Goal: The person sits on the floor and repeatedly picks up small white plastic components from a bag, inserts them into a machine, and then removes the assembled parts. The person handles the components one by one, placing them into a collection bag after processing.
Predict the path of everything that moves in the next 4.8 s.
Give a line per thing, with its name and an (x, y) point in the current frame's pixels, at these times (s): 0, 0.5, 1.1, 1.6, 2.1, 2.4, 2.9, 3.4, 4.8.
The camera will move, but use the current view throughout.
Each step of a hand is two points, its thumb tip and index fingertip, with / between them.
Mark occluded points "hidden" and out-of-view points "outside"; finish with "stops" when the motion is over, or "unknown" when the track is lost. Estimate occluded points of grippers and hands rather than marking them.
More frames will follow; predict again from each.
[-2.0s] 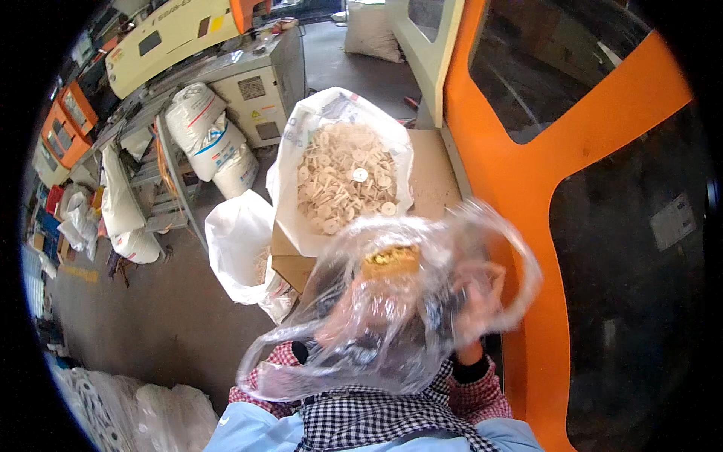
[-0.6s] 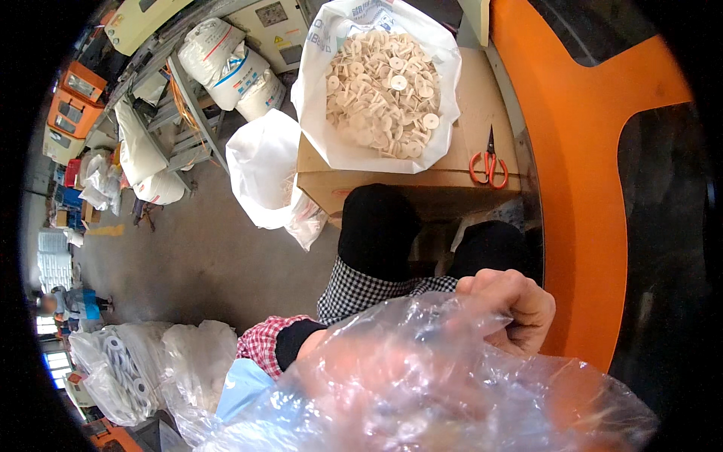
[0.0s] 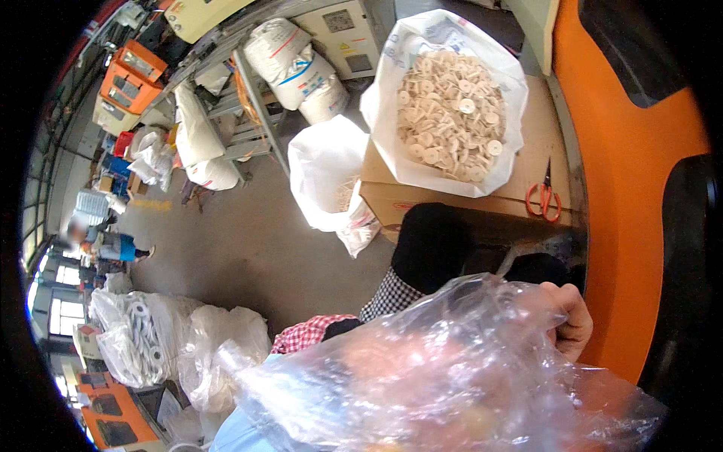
clear plastic bag with pastry: (441, 379) (436, 377) (459, 357) (509, 236) (574, 190) (561, 127) (545, 107) stops
left hand: (429, 370)/(440, 356) (430, 363)/(439, 348) (442, 352)/(452, 337) (490, 244)/(494, 224) (544, 214)/(554, 181) (562, 207)/(576, 168) (488, 267)/(494, 240) (553, 318)/(562, 309) (687, 276)/(681, 272)
right hand: (527, 324)/(526, 320) (513, 324)/(513, 315) (562, 270)/(553, 275) (531, 264)/(553, 226) (544, 199)/(560, 181) (547, 133)/(553, 125) (550, 133)/(563, 130) unknown

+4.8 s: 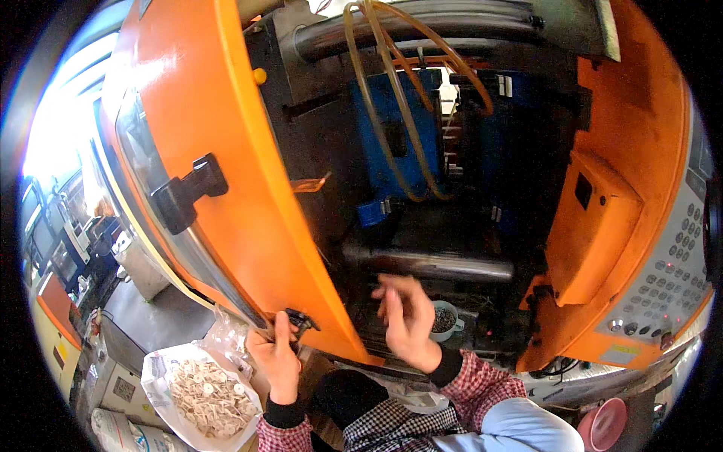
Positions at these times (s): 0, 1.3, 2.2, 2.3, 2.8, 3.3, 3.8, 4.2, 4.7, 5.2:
orange sliding machine door: (209, 181) (167, 194) (230, 258) stops
white molded runner with four discs: (451, 141) (385, 135) (332, 326) (314, 362) (313, 393) (278, 405) (248, 403) hidden hidden hidden
left hand: (280, 315)/(281, 318) (237, 302)/(237, 308) (320, 365)/(308, 347) (328, 381)/(330, 376) (334, 408)/(331, 406) (311, 415)/(313, 409) (271, 420)/(274, 419) (211, 401)/(205, 404) (370, 365)/(367, 368) (415, 310)/(434, 315)
right hand: (392, 291)/(387, 280) (415, 127)/(413, 130) (367, 312)/(359, 315) (353, 341)/(345, 343) (334, 373)/(326, 369) (340, 426)/(331, 410) (337, 421)/(325, 403) (453, 321)/(449, 315) (447, 322)/(443, 318) (437, 321)/(434, 314)

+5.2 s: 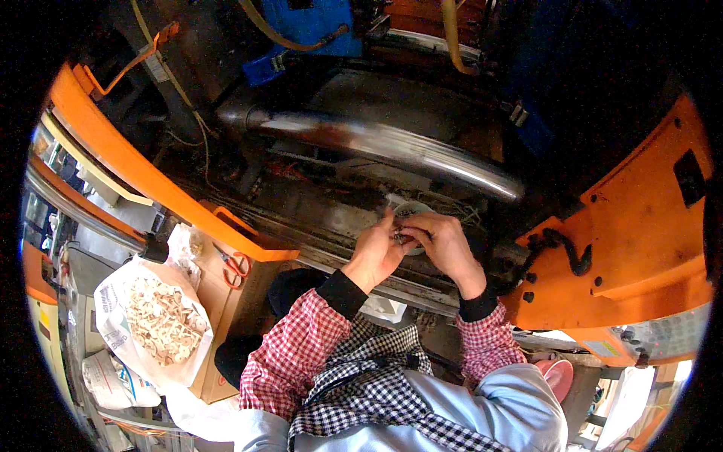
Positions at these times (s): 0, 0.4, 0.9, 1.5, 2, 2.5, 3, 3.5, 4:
handful of small metal inserts: (399, 236) (388, 236) (376, 247) (344, 243) (332, 229) (332, 249) (324, 253) (326, 249) (311, 199)
left hand: (385, 209)/(407, 219) (382, 215)/(402, 219) (375, 226)/(386, 227) (349, 214)/(353, 234) (336, 201)/(341, 218) (331, 224)/(347, 223) (323, 229)/(336, 235) (331, 235)/(339, 227) (299, 174)/(315, 184)
right hand: (411, 232)/(409, 222) (427, 223)/(424, 214) (396, 229)/(397, 221) (361, 228)/(362, 219) (352, 210)/(352, 203) (389, 30)/(394, 30) (381, 17)/(386, 19) (384, 26)/(388, 15) (314, 158)/(316, 148)

